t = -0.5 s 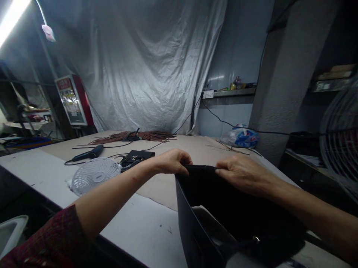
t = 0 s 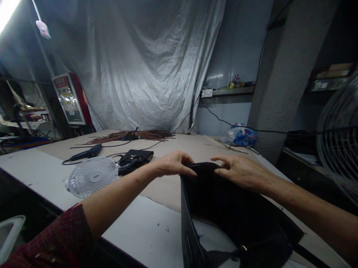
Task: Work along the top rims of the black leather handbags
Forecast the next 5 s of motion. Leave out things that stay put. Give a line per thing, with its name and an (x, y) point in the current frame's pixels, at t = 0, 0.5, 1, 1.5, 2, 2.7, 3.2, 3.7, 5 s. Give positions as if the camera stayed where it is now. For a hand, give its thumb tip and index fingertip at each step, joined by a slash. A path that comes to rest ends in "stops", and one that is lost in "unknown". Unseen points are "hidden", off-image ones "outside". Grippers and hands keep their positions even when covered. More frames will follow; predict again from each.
left hand: (196, 176)/(196, 171) (188, 175)/(191, 172) (187, 175)/(191, 173) (188, 175)/(191, 173) (188, 176)/(192, 174) (190, 176)/(194, 173) (191, 175)/(195, 176) (192, 174)/(191, 178) (191, 169)/(192, 173)
right hand: (218, 169)/(211, 161) (202, 166)/(202, 166) (202, 169)/(204, 171) (199, 170)/(202, 175) (199, 168)/(200, 172) (203, 169)/(203, 172) (205, 167)/(203, 168) (199, 172)/(200, 171) (211, 156)/(211, 155)

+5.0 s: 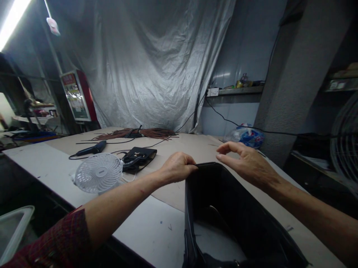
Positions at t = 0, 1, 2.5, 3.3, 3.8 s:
left hand: (197, 169)/(197, 173) (202, 169)/(208, 171) (206, 168)/(207, 169) (206, 168)/(212, 166) (213, 166)/(214, 164)
right hand: (218, 156)/(218, 156) (212, 166)/(213, 168) (221, 167)/(220, 169) (229, 164)/(228, 168) (219, 162)/(220, 165)

